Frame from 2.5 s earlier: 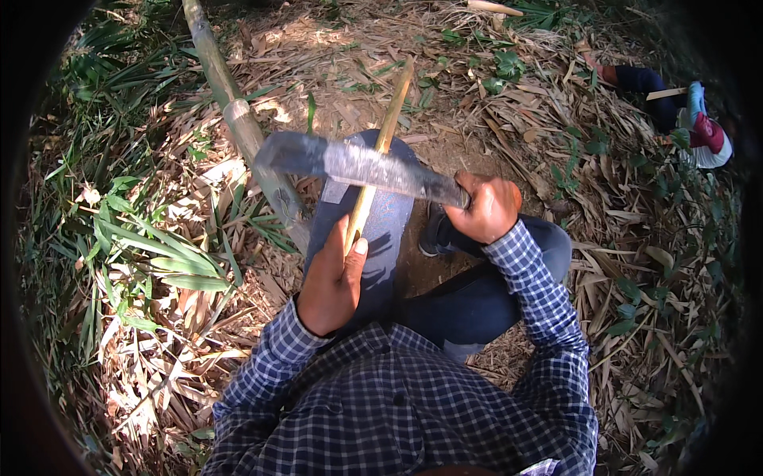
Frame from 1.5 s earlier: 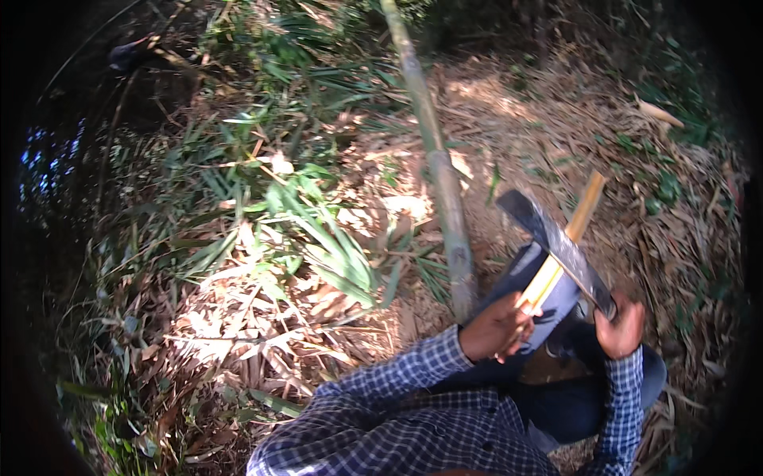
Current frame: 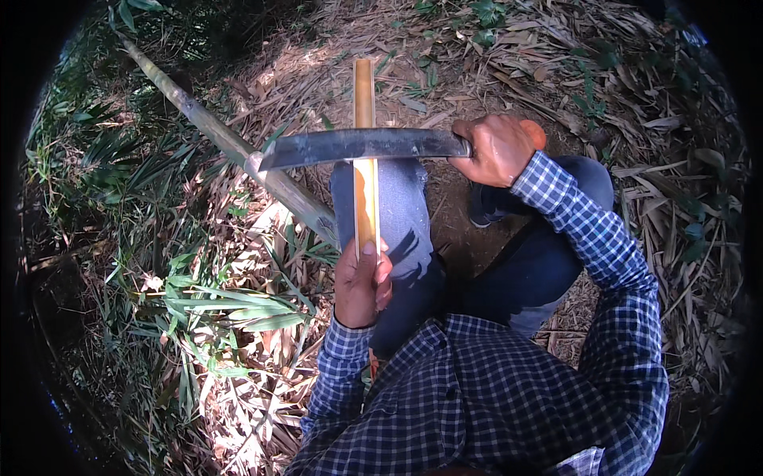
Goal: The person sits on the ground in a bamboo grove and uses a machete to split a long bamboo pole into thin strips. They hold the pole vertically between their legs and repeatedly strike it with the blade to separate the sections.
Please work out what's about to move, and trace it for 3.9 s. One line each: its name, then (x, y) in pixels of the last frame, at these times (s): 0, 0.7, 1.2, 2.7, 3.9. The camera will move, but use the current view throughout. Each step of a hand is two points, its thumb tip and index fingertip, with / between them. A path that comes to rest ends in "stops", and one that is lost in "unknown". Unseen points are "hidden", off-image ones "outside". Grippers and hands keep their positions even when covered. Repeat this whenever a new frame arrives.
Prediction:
machete with orange handle: (399, 143) (389, 132) (380, 115) (393, 148) (401, 162)
short split bamboo strip: (365, 164) (360, 165) (360, 161) (350, 175) (358, 153)
left hand: (367, 240)/(384, 246) (363, 242)/(379, 247) (366, 240)/(381, 247) (349, 248)/(362, 257) (363, 240)/(384, 247)
right hand: (458, 148)/(461, 133) (439, 126)/(448, 112) (430, 105)/(432, 85) (447, 141)/(452, 128) (455, 165)/(461, 147)

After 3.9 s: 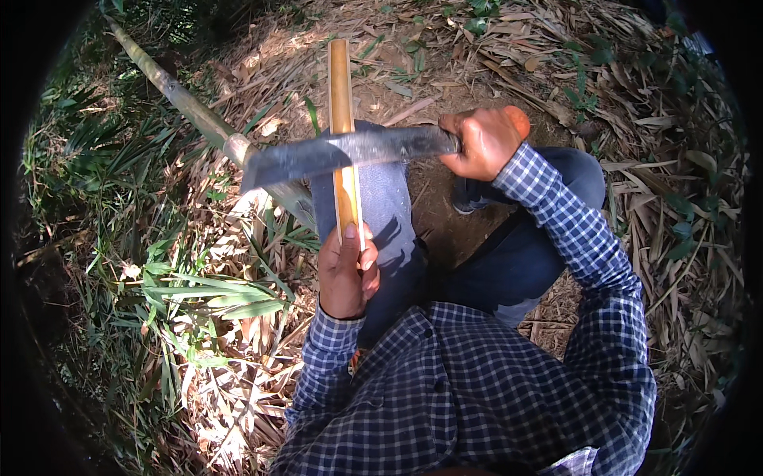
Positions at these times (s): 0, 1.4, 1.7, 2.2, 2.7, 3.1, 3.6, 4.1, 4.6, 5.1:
machete with orange handle: (387, 145) (383, 188) (380, 176) (374, 145) (364, 91) (379, 118) (384, 81) (371, 138) (391, 174) (385, 110)
short split bamboo strip: (343, 133) (352, 147) (352, 146) (356, 156) (354, 146) (347, 147) (344, 150) (344, 162) (339, 149) (338, 151)
left hand: (346, 224)/(368, 233) (357, 229)/(376, 242) (356, 229)/(377, 241) (359, 230)/(378, 241) (360, 230)/(379, 243) (350, 232)/(369, 246) (346, 233)/(365, 247) (345, 234)/(365, 248) stops
right hand: (444, 150)/(450, 132) (441, 178)/(446, 157) (437, 161)/(449, 147) (442, 145)/(455, 134) (434, 118)/(450, 108) (435, 121)/(444, 109) (433, 110)/(445, 98) (427, 142)/(438, 127) (439, 165)/(448, 147) (436, 139)/(444, 123)

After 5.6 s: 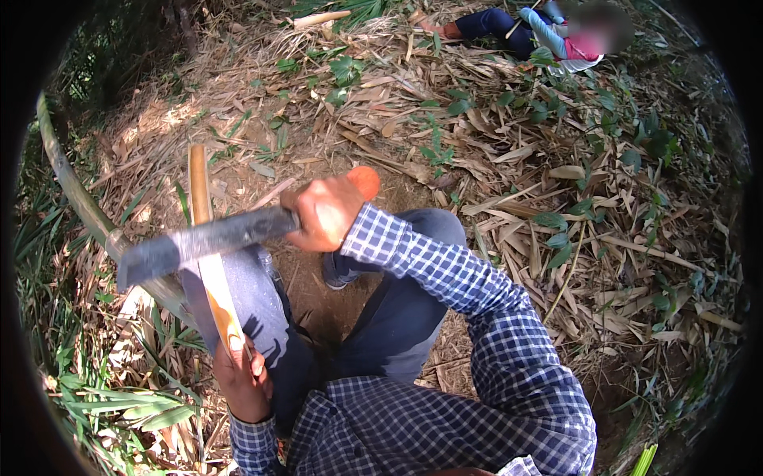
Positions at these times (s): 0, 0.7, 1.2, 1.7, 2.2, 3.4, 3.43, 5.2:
machete with orange handle: (242, 230) (251, 261) (256, 279) (250, 191) (244, 213) (239, 225) (239, 234) (234, 278)
right hand: (297, 224)/(299, 207) (299, 256)/(301, 236) (297, 269)/(299, 249) (297, 214)/(303, 200) (291, 212)/(300, 197) (292, 244)/(300, 226) (291, 246)/(297, 226) (293, 265)/(299, 245)

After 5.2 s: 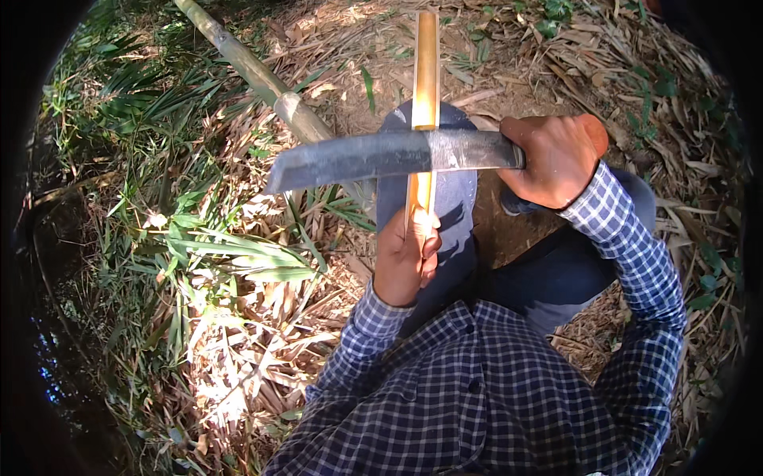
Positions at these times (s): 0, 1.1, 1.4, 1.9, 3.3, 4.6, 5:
machete with orange handle: (435, 150) (453, 77) (444, 109) (447, 111) (447, 112) (441, 164) (451, 125)
short split bamboo strip: (426, 119) (414, 125) (408, 135) (412, 134) (414, 137) (416, 122) (417, 104)
left hand: (418, 210)/(436, 224) (412, 209)/(432, 222) (410, 209)/(430, 222) (410, 210)/(428, 226) (411, 216)/(427, 236) (399, 212)/(420, 233) (394, 208)/(413, 228)
right hand: (507, 159)/(518, 141) (503, 116)/(506, 97) (494, 122)/(496, 101) (504, 124)/(507, 104) (497, 116)/(508, 103) (501, 160)/(508, 145) (510, 131)/(517, 118)

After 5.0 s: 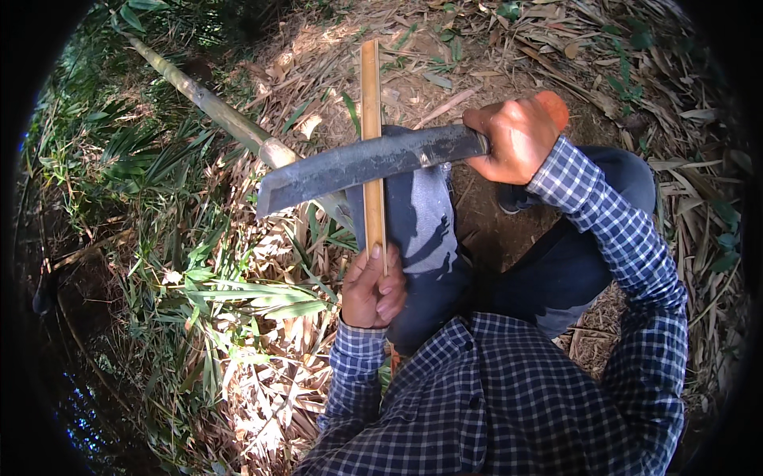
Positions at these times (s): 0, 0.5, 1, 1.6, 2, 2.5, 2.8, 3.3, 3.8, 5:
machete with orange handle: (411, 150) (435, 23) (413, 104) (403, 56) (465, 1) (421, 75) outside outside (572, 6) (455, 147)
short split bamboo strip: (372, 138) (378, 151) (383, 153) (389, 156) (388, 150) (405, 168) (391, 38) outside (554, 3) (367, 92)
left hand: (369, 243)/(391, 258) (376, 245)/(399, 258) (393, 242)/(413, 253) (397, 246)/(415, 258) (399, 244)/(416, 255) (360, 219)/(354, 211) (142, 219)/(150, 173) (374, 144)/(355, 100) (355, 282)/(339, 247) (408, 161)/(420, 163)
right hand: (472, 141)/(478, 126) (488, 64)/(497, 52) (475, 121)/(486, 107) (467, 84)/(474, 74) (486, 34)/(495, 42) (492, 112)/(485, 78) (523, 59)/(525, 49) (564, 37)/(563, 53) (561, 40)/(559, 53) (455, 172)/(441, 186)

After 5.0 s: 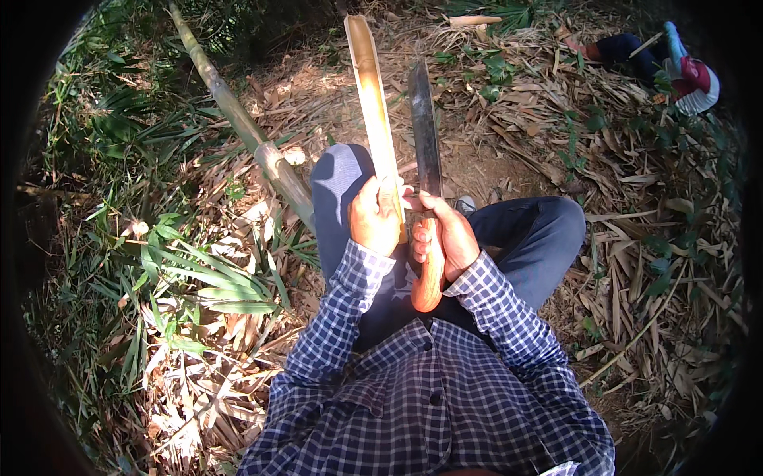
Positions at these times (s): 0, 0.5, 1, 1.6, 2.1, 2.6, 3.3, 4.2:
machete with orange handle: (429, 176) (431, 145) (395, 207) (396, 193) (402, 181) (399, 194) (407, 161) (406, 192)
short split bamboo strip: (376, 119) (350, 176) (365, 178) (368, 172) (374, 164) (372, 174) (375, 179) (388, 172)
left hand: (391, 179)/(398, 185) (355, 208)/(365, 206) (359, 223)/(370, 245) (360, 225)/(370, 251) (359, 227)/(370, 254) (359, 231)/(368, 258) (361, 233)/(368, 261) (379, 234)/(388, 255)
right hand: (425, 195)/(411, 206) (454, 214)/(463, 206) (435, 219)/(444, 201) (437, 207)/(446, 191) (440, 190)/(451, 178) (440, 199)/(444, 186) (454, 167)/(459, 157) (451, 204)/(462, 188)

